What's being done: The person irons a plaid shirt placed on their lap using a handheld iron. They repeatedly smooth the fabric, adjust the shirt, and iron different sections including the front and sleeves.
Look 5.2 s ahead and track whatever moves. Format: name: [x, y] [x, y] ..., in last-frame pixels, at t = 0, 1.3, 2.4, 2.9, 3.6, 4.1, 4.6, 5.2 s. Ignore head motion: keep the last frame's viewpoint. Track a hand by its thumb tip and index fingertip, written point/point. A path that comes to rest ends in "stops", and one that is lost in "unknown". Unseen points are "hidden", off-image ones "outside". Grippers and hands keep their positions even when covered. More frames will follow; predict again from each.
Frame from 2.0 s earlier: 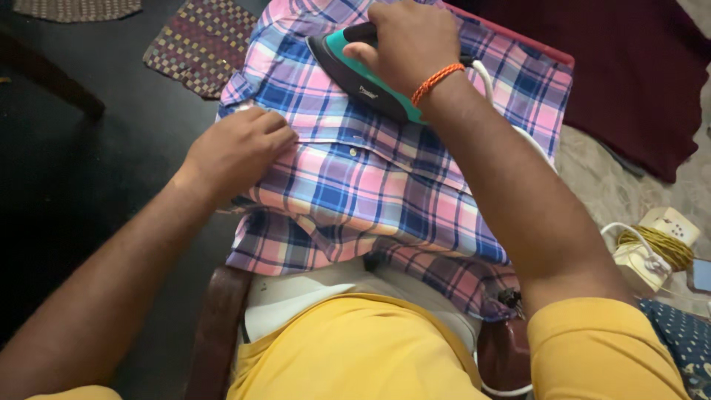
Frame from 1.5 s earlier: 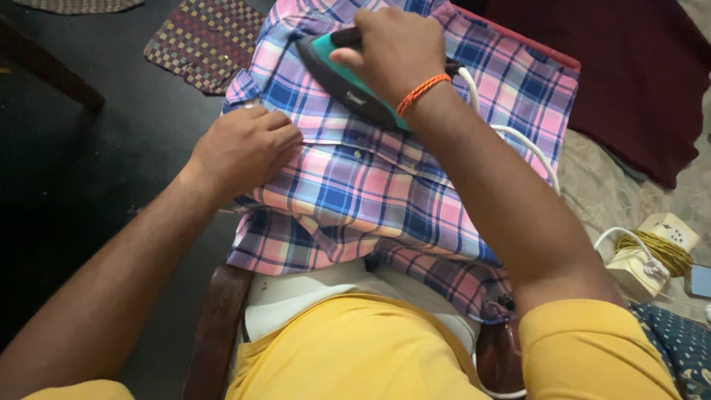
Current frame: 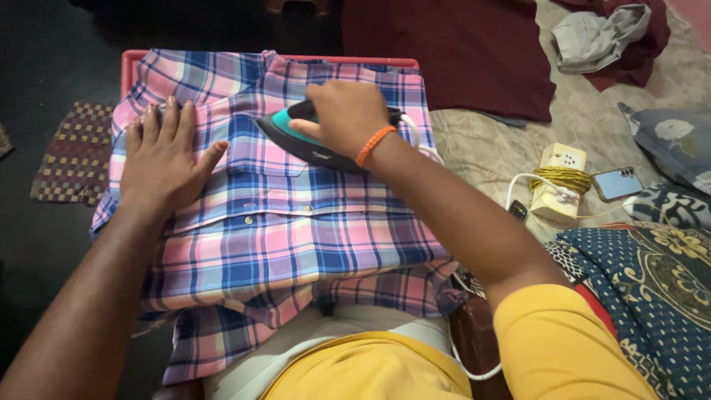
teal and black iron: [320, 138] [349, 145] [286, 124] [337, 129] [300, 176] [368, 155] [387, 167] [359, 182]
left hand: [221, 145]/[184, 103] [222, 145]/[190, 98] [235, 157]/[201, 105] [232, 155]/[202, 107] [218, 142]/[203, 113] [251, 218]/[245, 189] [235, 202]/[241, 192] [236, 222]/[247, 205]
right hand: [291, 127]/[317, 108] [317, 133]/[343, 116] [250, 107]/[280, 87] [307, 116]/[333, 99] [278, 176]/[301, 150] [342, 145]/[363, 126] [366, 154]/[388, 134] [337, 173]/[357, 150]

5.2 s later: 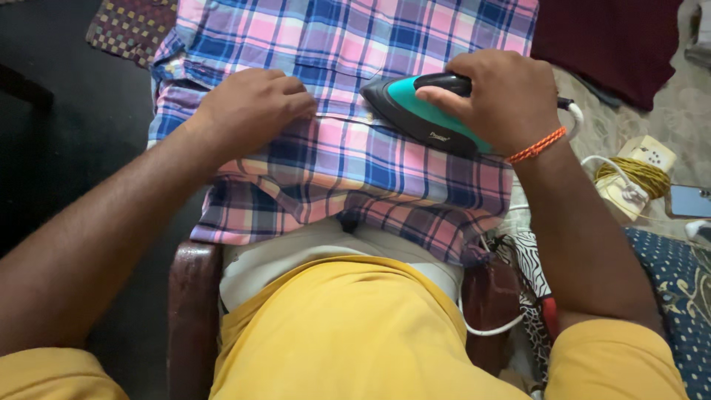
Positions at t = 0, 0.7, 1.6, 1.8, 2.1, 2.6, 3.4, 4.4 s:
teal and black iron: [440, 113] [376, 97] [375, 96] [336, 98] [358, 105] [331, 101] [634, 95] [621, 129]
left hand: [291, 116]/[308, 102] [222, 90]/[203, 78] [207, 104]/[213, 88] [212, 106]/[207, 92] [204, 107]/[206, 91] [215, 109]/[207, 100] [307, 99]/[295, 70] [386, 118]/[391, 59]
right hand: [421, 93]/[451, 76] [352, 85]/[390, 66] [349, 84]/[383, 62] [312, 88]/[347, 64] [334, 96]/[371, 77] [305, 95]/[342, 70] [653, 76]/[653, 86] [651, 150]/[636, 154]

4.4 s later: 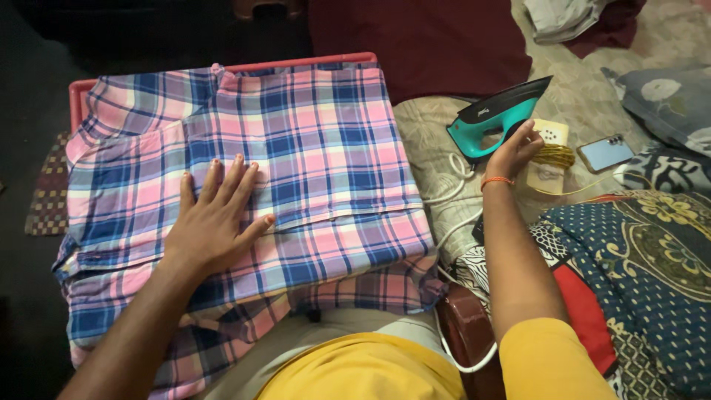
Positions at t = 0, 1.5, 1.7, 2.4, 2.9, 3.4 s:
pink and blue plaid shirt: [247, 211] [247, 211] [247, 211] [247, 211] [226, 215] [232, 209]
left hand: [270, 219]/[253, 167] [12, 303]/outside [57, 333]/[103, 310] [16, 352]/[78, 305] [7, 356]/outside [3, 347]/[23, 319]
right hand: [530, 124]/[525, 130] [440, 207]/[432, 192] [441, 223]/[416, 220] [432, 231]/[436, 211] [358, 323]/[358, 296] [362, 311]/[365, 304]

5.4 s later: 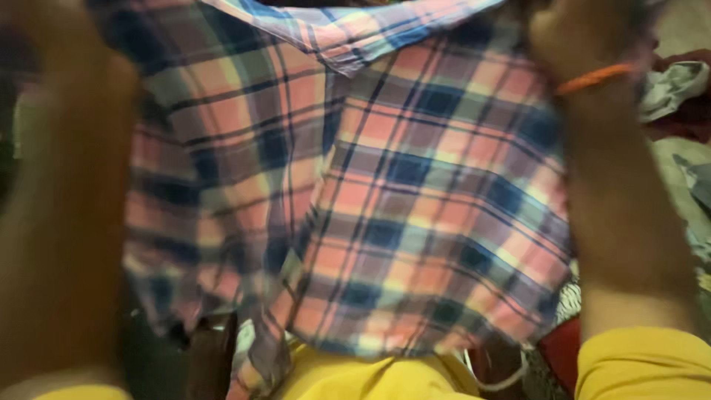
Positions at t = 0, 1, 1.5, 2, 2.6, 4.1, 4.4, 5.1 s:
pink and blue plaid shirt: [350, 178] [333, 153] [342, 143] [318, 142] stops
left hand: outside/[49, 15] [279, 225]/[246, 185] [209, 147]/[211, 130] [278, 72]/[265, 31] [291, 119]/[269, 64] [325, 76]/[322, 41] [337, 87]/[330, 38] [339, 92]/[329, 45]

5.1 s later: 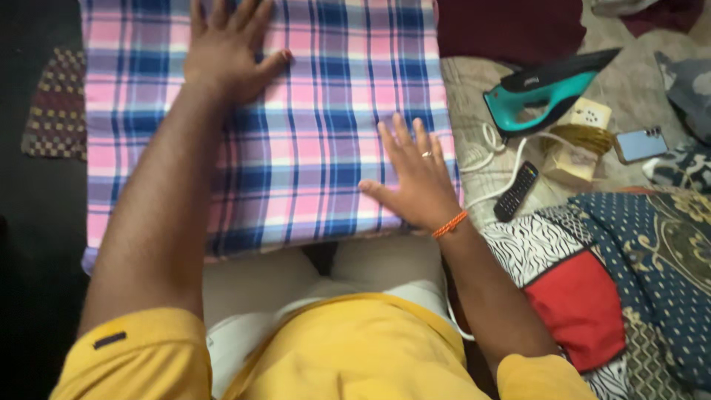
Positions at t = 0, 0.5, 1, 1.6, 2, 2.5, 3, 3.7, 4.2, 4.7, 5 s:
teal and black iron: [542, 93] [542, 93] [542, 93] [542, 93] [552, 90] [513, 12] [263, 33] [317, 38] [306, 47] [293, 57] [183, 62]
left hand: [290, 55]/outside [285, 166]/[261, 96] [304, 200]/[267, 124] [255, 169]/[214, 102] [201, 81]/[173, 29] [182, 64]/[168, 15] [175, 55]/[146, 4] [155, 36]/[140, 4] [99, 29]/outside unknown
right hand: [358, 188]/[379, 124] [377, 190]/[399, 120] [370, 192]/[385, 128] [517, 113]/[568, 96] [550, 107]/[582, 109] outside [235, 7]/outside [304, 12]/outside unknown

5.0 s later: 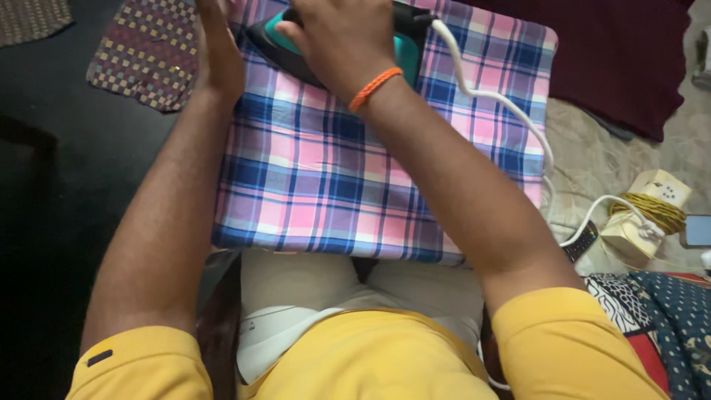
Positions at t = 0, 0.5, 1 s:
teal and black iron: [331, 47] [474, 66] hidden
left hand: outside outside [230, 9]/outside
right hand: [282, 25]/[307, 7] [439, 42]/[464, 26] unknown

